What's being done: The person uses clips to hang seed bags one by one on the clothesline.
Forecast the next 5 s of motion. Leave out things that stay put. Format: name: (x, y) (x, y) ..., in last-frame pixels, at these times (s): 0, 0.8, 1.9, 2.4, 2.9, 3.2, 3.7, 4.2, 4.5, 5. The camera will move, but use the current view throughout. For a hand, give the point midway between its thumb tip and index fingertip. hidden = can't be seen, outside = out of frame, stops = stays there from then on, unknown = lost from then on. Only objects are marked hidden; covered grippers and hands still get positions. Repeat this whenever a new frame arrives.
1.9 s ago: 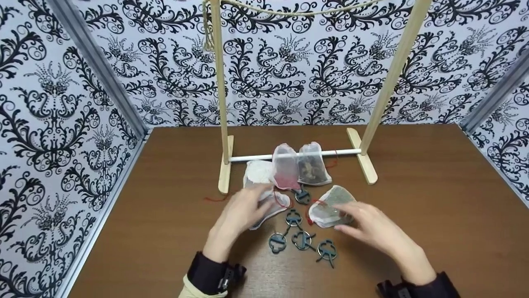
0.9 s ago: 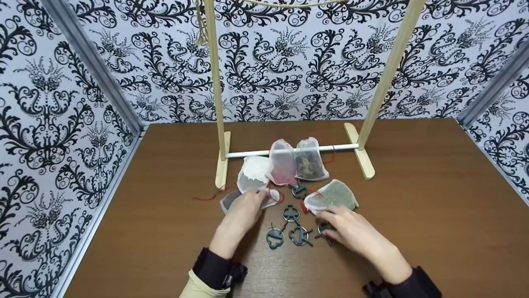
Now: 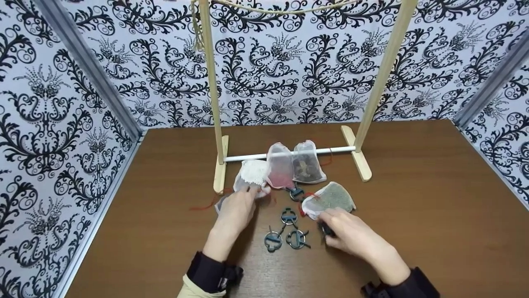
mesh bag of black seeds: (244, 197) (247, 177) (269, 144) (258, 87) (253, 62) (256, 65) (265, 61) (274, 68) stops
green ring clip: (326, 228) (336, 210) (322, 127) (302, 58) (277, 11) (272, 23) (275, 30) (274, 35) (273, 31) (273, 31)
left hand: (255, 200) (243, 175) (268, 124) (251, 66) (245, 42) (246, 43) (255, 35) (260, 41) (251, 49) (267, 109)
right hand: (325, 231) (334, 209) (336, 126) (317, 58) (288, 12) (279, 24) (284, 29) (283, 35) (288, 37) (297, 117)

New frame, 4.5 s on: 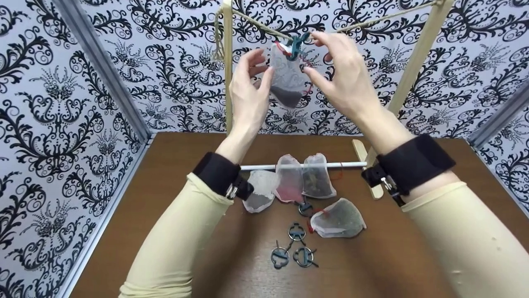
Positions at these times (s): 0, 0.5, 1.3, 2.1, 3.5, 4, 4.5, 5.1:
mesh bag of white seeds: (260, 191) (260, 191) (263, 186) (262, 185) (272, 193) (276, 196) (277, 197) (281, 198)
green ring clip: (305, 209) (305, 209) (300, 210) (317, 208) (337, 197) (337, 201) (334, 200) (329, 203)
left hand: (270, 63) (282, 123) (271, 205) (255, 195) (270, 178) (272, 179) (272, 180) (276, 181)
right hand: (310, 54) (312, 134) (304, 214) (313, 205) (333, 187) (331, 192) (329, 197) (331, 200)

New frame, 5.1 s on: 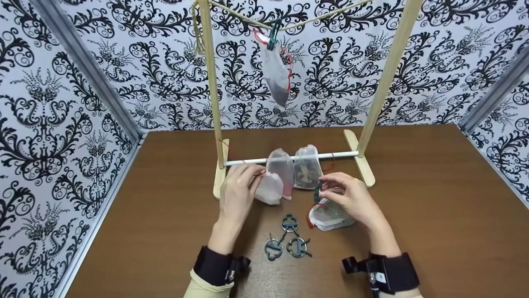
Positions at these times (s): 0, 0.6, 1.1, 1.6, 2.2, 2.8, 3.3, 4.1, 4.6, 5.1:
mesh bag of white seeds: (269, 188) (271, 184) (290, 156) (310, 101) (303, 76) (315, 70) (308, 65) stops
mesh bag of green seeds: (331, 214) (331, 214) (331, 214) (331, 214) (331, 214) (331, 214) (331, 214) (331, 214) (331, 214) (331, 201)
green ring clip: (319, 192) (332, 170) (343, 124) (342, 43) (322, 13) (321, 34) stops
green ring clip: (289, 223) (289, 223) (289, 223) (289, 223) (289, 223) (289, 223) (289, 223) (289, 223) (290, 224) (285, 209)
left hand: (266, 173) (273, 168) (294, 137) (314, 77) (301, 51) (307, 36) (307, 44) (308, 158) (300, 245) (293, 228)
right hand: (322, 189) (340, 168) (353, 118) (352, 31) outside (327, 17) (331, 28) (324, 177) (324, 223) (310, 225)

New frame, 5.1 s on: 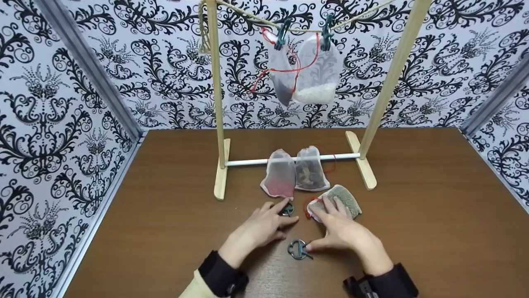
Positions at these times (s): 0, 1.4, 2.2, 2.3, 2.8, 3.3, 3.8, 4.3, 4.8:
mesh bag of pink seeds: (279, 175) (258, 184) (260, 184) (262, 185) (262, 189) (259, 191) (262, 186) (263, 180) (255, 175)
green ring clip: (298, 249) (300, 238) (300, 236) (301, 235) (305, 230) (306, 229) (304, 222) (307, 220) (309, 208)
left hand: (294, 230) (257, 197) (253, 193) (251, 194) (249, 195) (246, 197) (243, 186) (252, 176) (252, 172)
right hand: (311, 227) (310, 243) (306, 240) (308, 238) (315, 231) (319, 231) (316, 226) (318, 221) (319, 207)

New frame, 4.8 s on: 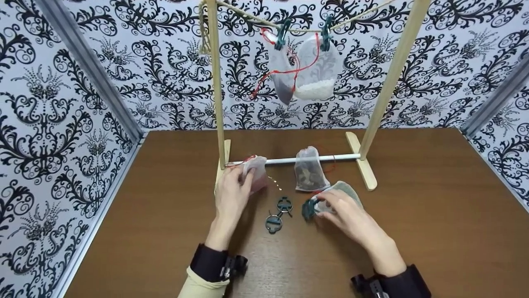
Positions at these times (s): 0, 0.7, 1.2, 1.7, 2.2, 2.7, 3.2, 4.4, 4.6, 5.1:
mesh bag of pink seeds: (255, 173) (245, 133) (245, 87) (256, 65) (260, 66) (256, 68) (260, 66) (261, 70) stops
mesh bag of green seeds: (340, 197) (340, 197) (340, 197) (340, 197) (340, 197) (340, 197) (340, 197) (330, 201) (331, 202) (316, 207)
green ring clip: (309, 209) (301, 136) (293, 25) (278, 23) (271, 32) stops
green ring clip: (274, 223) (274, 223) (274, 223) (274, 223) (274, 223) (274, 223) (274, 223) (276, 221) (275, 220) (263, 212)
left hand: (252, 172) (238, 125) (235, 65) (247, 42) (253, 45) (249, 49) (247, 56) (277, 226) (275, 224) (260, 214)
right hand: (319, 207) (315, 131) (307, 22) (286, 13) (276, 25) (273, 31) (280, 30) (329, 209) (333, 216) (315, 219)

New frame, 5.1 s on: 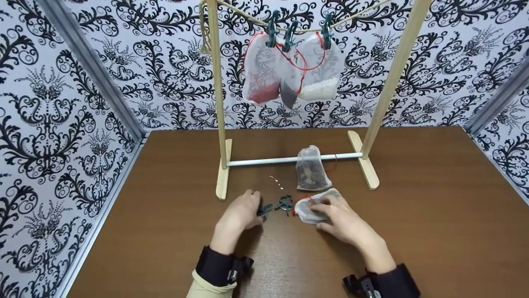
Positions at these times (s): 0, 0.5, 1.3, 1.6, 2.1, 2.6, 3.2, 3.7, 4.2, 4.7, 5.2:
mesh bag of green seeds: (317, 206) (306, 207) (307, 215) (307, 215) (307, 210) (308, 212) (318, 209) (314, 201) (330, 156) (351, 104) (347, 83)
green ring clip: (264, 211) (273, 200) (299, 203) (305, 204) (318, 203) (321, 204) (336, 204) (344, 198) (372, 133) (395, 22) outside
left hand: (262, 214) (270, 201) (299, 204) (302, 205) (290, 214) (284, 217) (302, 203) (321, 186) (340, 138) (355, 82) (347, 45)
right hand: (316, 219) (304, 222) (306, 200) (312, 202) (326, 204) (328, 204) (341, 205) (351, 198) (379, 135) (400, 25) outside

